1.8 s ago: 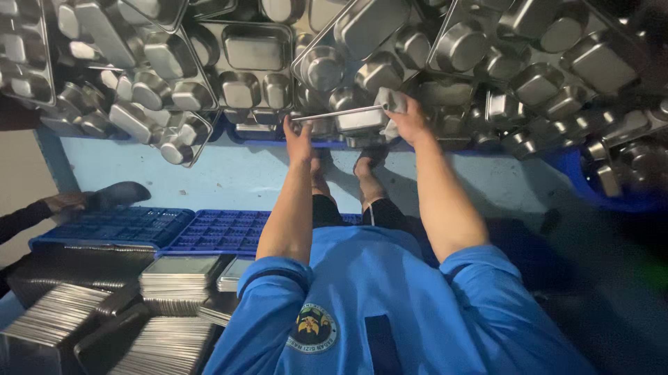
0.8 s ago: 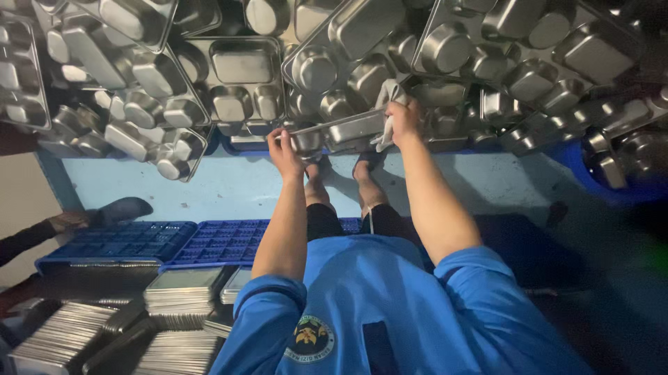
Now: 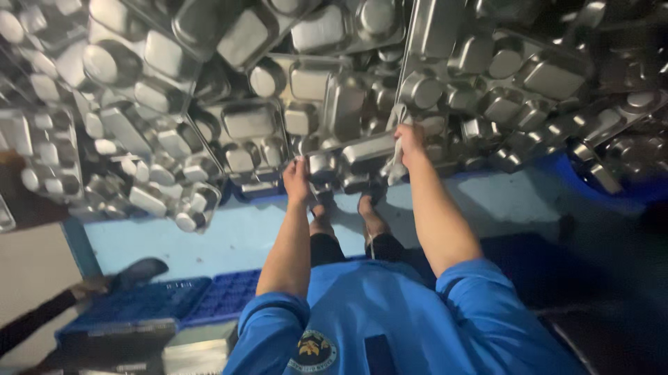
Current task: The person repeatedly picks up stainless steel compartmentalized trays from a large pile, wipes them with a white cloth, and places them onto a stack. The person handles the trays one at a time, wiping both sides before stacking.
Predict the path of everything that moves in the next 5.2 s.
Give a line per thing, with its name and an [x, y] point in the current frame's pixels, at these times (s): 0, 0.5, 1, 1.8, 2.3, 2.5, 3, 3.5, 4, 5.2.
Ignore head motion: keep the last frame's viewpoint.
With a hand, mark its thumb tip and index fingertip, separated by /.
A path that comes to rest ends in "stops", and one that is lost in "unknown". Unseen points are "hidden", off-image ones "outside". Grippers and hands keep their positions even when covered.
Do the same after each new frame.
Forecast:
steel compartment tray: [349, 159] [349, 167] [351, 171] [403, 98] [435, 122] [522, 199] [480, 176] [415, 166] [432, 144] [505, 239]
white cloth: [397, 141] [391, 156] [395, 160] [374, 117] [384, 212] [493, 257] [440, 219] [409, 235] [496, 136] [662, 174]
left hand: [302, 156]/[308, 163] [304, 149]/[307, 156] [306, 154]/[310, 161] [334, 111]/[347, 110] [337, 151]/[362, 140] [419, 248]/[429, 194] [428, 297]/[446, 150] [351, 255]/[370, 135] [334, 225]/[364, 151] [409, 329]/[469, 238]
right hand: [398, 130]/[398, 132] [393, 142]/[394, 141] [396, 145]/[397, 146] [354, 150]/[356, 130] [395, 280]/[379, 195] [477, 279]/[498, 219] [412, 241]/[465, 189] [404, 236]/[429, 200] [474, 170]/[466, 139] outside/[647, 146]

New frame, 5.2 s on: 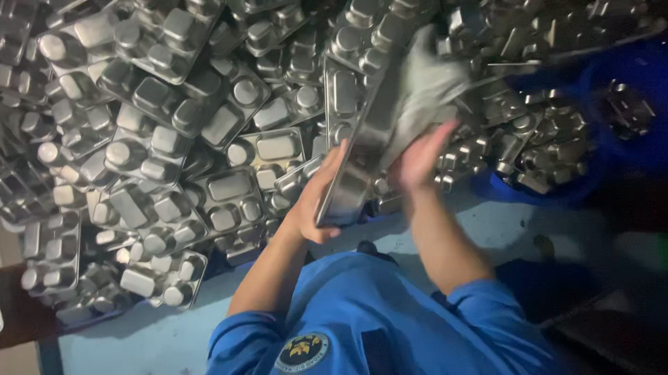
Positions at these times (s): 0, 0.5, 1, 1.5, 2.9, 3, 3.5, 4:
steel compartment tray: [367, 141] [337, 162] [339, 100] [382, 113] [366, 144] [369, 149] [352, 116] [328, 111]
white cloth: [428, 89] [411, 111] [370, 195] [450, 126] [368, 182] [366, 197] [391, 170] [365, 191]
left hand: [341, 234]/[352, 150] [291, 247]/[311, 148] [350, 178]/[317, 84] [331, 149]/[299, 112] [359, 176]/[338, 145] [359, 176]/[340, 144] [342, 172]/[328, 131] [343, 160]/[310, 128]
right hand: [458, 128]/[424, 85] [407, 67]/[387, 69] [375, 161]/[355, 146] [428, 139]/[430, 114] [365, 202]/[356, 180] [363, 196]/[357, 182] [377, 195]/[381, 144] [369, 225]/[358, 188]

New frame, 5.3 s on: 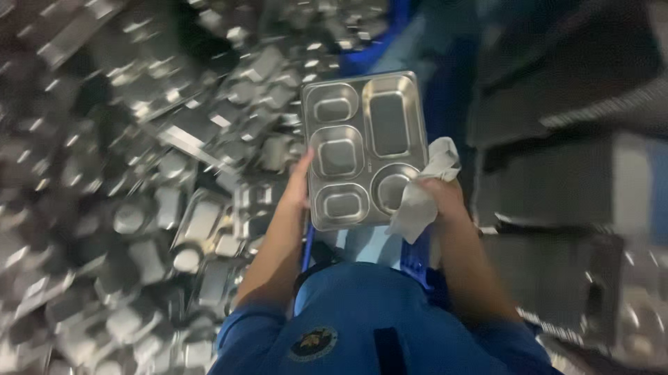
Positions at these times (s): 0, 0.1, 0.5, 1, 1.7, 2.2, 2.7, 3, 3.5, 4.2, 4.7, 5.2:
steel compartment tray: [364, 151] [415, 158] outside outside [664, 305] hidden hidden hidden hidden hidden hidden hidden
white cloth: [426, 190] [461, 212] [630, 364] outside [377, 198] [292, 191] [274, 118] [232, 94] [222, 88] [250, 87] [269, 89] [273, 90]
steel compartment tray: [155, 66] [155, 66] [155, 66] [155, 66] [155, 66] [155, 66] [155, 66] [155, 66] [146, 56] [170, 52] [187, 53] [191, 53]
left hand: [308, 160]/[328, 156] [346, 171]/[366, 168] [542, 238]/[549, 222] [634, 267]/[647, 241] [374, 190]/[375, 181] [280, 189]/[281, 182] [237, 146]/[233, 146] [207, 107]/[199, 116] [204, 117]/[204, 123] [209, 129]/[215, 129] [218, 133]/[220, 134] [219, 130]/[221, 130]
right hand: [422, 180]/[424, 167] [457, 198]/[466, 187] [630, 349]/[645, 348] outside [438, 173]/[438, 160] [303, 181]/[294, 175] [275, 108]/[267, 111] [227, 82]/[222, 92] [209, 81]/[204, 84] [239, 74]/[232, 78] [259, 74]/[251, 80] [263, 75]/[255, 80]

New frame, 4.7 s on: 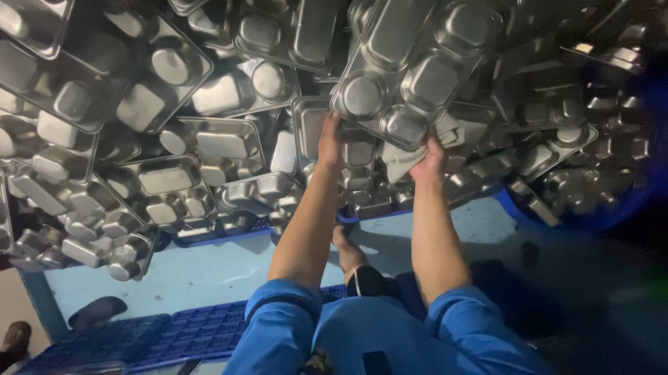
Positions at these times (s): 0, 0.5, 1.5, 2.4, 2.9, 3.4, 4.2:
white cloth: [417, 149] [418, 154] [382, 126] [392, 146] [385, 144] [353, 166] [203, 334]
steel compartment tray: [415, 65] [418, 71] [371, 69] [421, 73] [413, 76] [345, 95] [283, 194]
steel compartment tray: hidden hidden [329, 71] [329, 51] [342, 58] [310, 59] [310, 59]
left hand: [333, 116]/[338, 108] [337, 117]/[341, 110] [291, 120]/[305, 108] [279, 104]/[287, 100] [292, 110]/[285, 111] [332, 194]/[319, 108] [196, 296]/[256, 222]
right hand: [433, 131]/[423, 119] [434, 136]/[425, 124] [323, 144]/[327, 83] [367, 142]/[403, 91] [359, 142]/[391, 92] [332, 188]/[339, 127] [184, 351]/[180, 325]

